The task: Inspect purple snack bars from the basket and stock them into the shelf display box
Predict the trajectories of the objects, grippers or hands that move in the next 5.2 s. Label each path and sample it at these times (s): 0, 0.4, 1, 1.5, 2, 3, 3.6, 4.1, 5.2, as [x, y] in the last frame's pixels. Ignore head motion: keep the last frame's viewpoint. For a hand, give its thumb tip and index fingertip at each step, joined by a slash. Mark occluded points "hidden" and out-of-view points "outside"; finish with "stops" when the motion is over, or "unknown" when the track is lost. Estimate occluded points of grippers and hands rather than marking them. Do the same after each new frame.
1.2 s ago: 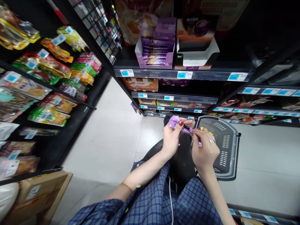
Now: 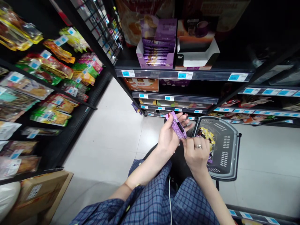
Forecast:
purple snack bar packet: [179, 128] [174, 123] [177, 120] [180, 123] [181, 125] [180, 119] [184, 114] [184, 114] [202, 134]
left hand: [170, 112]/[179, 113] [160, 107]/[168, 104] [172, 113]/[175, 106] [186, 122]/[185, 119] [196, 133]/[188, 122] [192, 130]/[189, 121] [190, 126]/[191, 125] [189, 124]/[191, 122] [189, 140]/[190, 133]
right hand: [183, 138]/[185, 143] [189, 140]/[186, 135] [193, 136]/[191, 130] [193, 138]/[194, 136] [196, 137]/[197, 136] [195, 138]/[192, 138] [191, 139]/[189, 141] [189, 136]/[187, 140] [208, 133]/[213, 131]

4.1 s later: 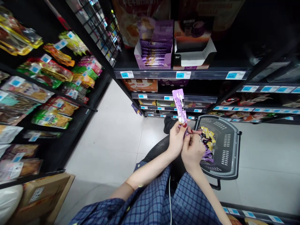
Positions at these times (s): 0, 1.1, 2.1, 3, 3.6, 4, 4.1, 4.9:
purple snack bar packet: [182, 112] [201, 132] [186, 123] [190, 130] [211, 138] [212, 138] [209, 135] [197, 132]
left hand: [187, 123]/[189, 121] [188, 137]/[189, 132] [190, 113]/[187, 111] [178, 125]/[176, 121] [180, 130]/[187, 130] [181, 131]/[189, 131] [180, 131]/[188, 129] [180, 126]/[183, 123]
right hand: [188, 134]/[186, 139] [206, 130]/[212, 129] [187, 134]/[189, 131] [204, 134]/[207, 132] unknown

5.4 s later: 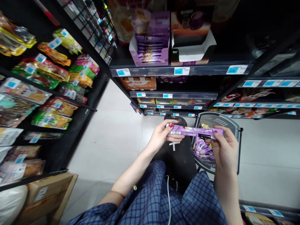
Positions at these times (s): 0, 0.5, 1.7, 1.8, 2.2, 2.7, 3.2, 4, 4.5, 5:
purple snack bar packet: [194, 131] [198, 133] [196, 135] [196, 135] [195, 135] [195, 135] [195, 135] [191, 136] [191, 147] [194, 146]
left hand: [176, 123]/[178, 122] [174, 125]/[181, 125] [180, 136]/[178, 128] [180, 137]/[178, 129] [181, 139]/[180, 130] [182, 138]/[180, 130] [181, 137]/[179, 130] [176, 138]/[180, 135] [195, 157]/[194, 154] [195, 167]/[195, 165]
right hand: [213, 131]/[215, 127] [218, 132]/[222, 128] [213, 139]/[218, 131] [213, 139]/[219, 131] [212, 137]/[216, 130] [213, 137]/[215, 131] [213, 136]/[216, 132] [208, 129]/[208, 127] [197, 127]/[198, 132] [197, 120]/[201, 130]

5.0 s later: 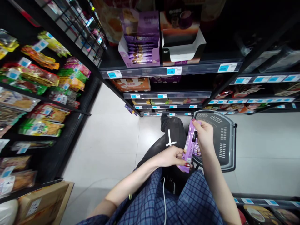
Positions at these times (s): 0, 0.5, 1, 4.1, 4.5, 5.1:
purple snack bar packet: [189, 146] [187, 139] [191, 134] [153, 133] [190, 138] [204, 139]
left hand: [191, 167]/[191, 165] [182, 147]/[191, 150] [188, 151]/[185, 151] [155, 138]/[163, 124] [185, 152]/[189, 142] [183, 131]/[181, 127]
right hand: [192, 120]/[196, 129] [190, 129]/[188, 129] [189, 125]/[192, 128] unknown

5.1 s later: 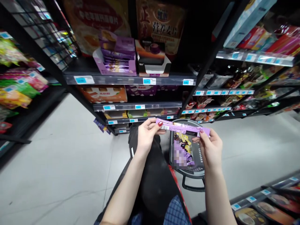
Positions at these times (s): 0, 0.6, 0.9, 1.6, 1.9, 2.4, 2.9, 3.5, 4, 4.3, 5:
purple snack bar packet: [182, 128] [184, 132] [186, 132] [189, 134] [188, 136] [198, 142] [196, 139] [195, 141] [204, 141] [207, 138] [198, 144]
left hand: [162, 123]/[160, 122] [163, 125]/[160, 124] [164, 126]/[162, 124] [171, 133]/[168, 126] [166, 129]/[159, 139] [190, 163]/[188, 155] [195, 158]/[195, 157] [198, 160]/[196, 158] [194, 147]/[206, 159] [209, 163]/[203, 158] [210, 169]/[206, 158]
right hand: [200, 130]/[201, 131] [203, 135]/[203, 136] [205, 135]/[205, 137] [214, 140]/[209, 136] [211, 140]/[210, 146] [209, 123]/[210, 130] [199, 116]/[201, 122] [198, 116]/[200, 122] [212, 111]/[208, 117] [222, 116]/[207, 112] [199, 117]/[194, 116]

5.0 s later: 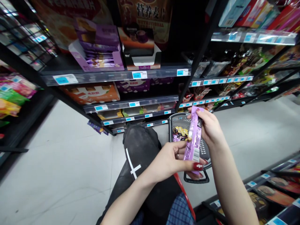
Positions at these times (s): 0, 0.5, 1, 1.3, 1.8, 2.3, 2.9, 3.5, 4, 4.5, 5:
purple snack bar packet: [194, 139] [197, 127] [190, 135] [188, 135] [187, 144] [185, 141] [183, 140] [182, 135] [187, 142] [188, 139] [192, 140]
left hand: [208, 170]/[204, 155] [192, 149]/[192, 134] [163, 128]/[166, 123] [170, 135]/[166, 126] [171, 150]/[177, 142] [169, 145]/[173, 144] [166, 144]/[170, 143] [169, 134]/[161, 138] [169, 150]/[170, 140] [173, 149]/[178, 139] [173, 151]/[177, 146]
right hand: [194, 109]/[190, 108] [211, 107]/[208, 103] [214, 148]/[220, 135] [212, 145]/[218, 136] [208, 148]/[212, 144] [207, 147]/[204, 147] [209, 143]/[203, 145] [195, 136]/[212, 139] [203, 138]/[220, 136] [206, 134]/[205, 132] [209, 134]/[211, 134]

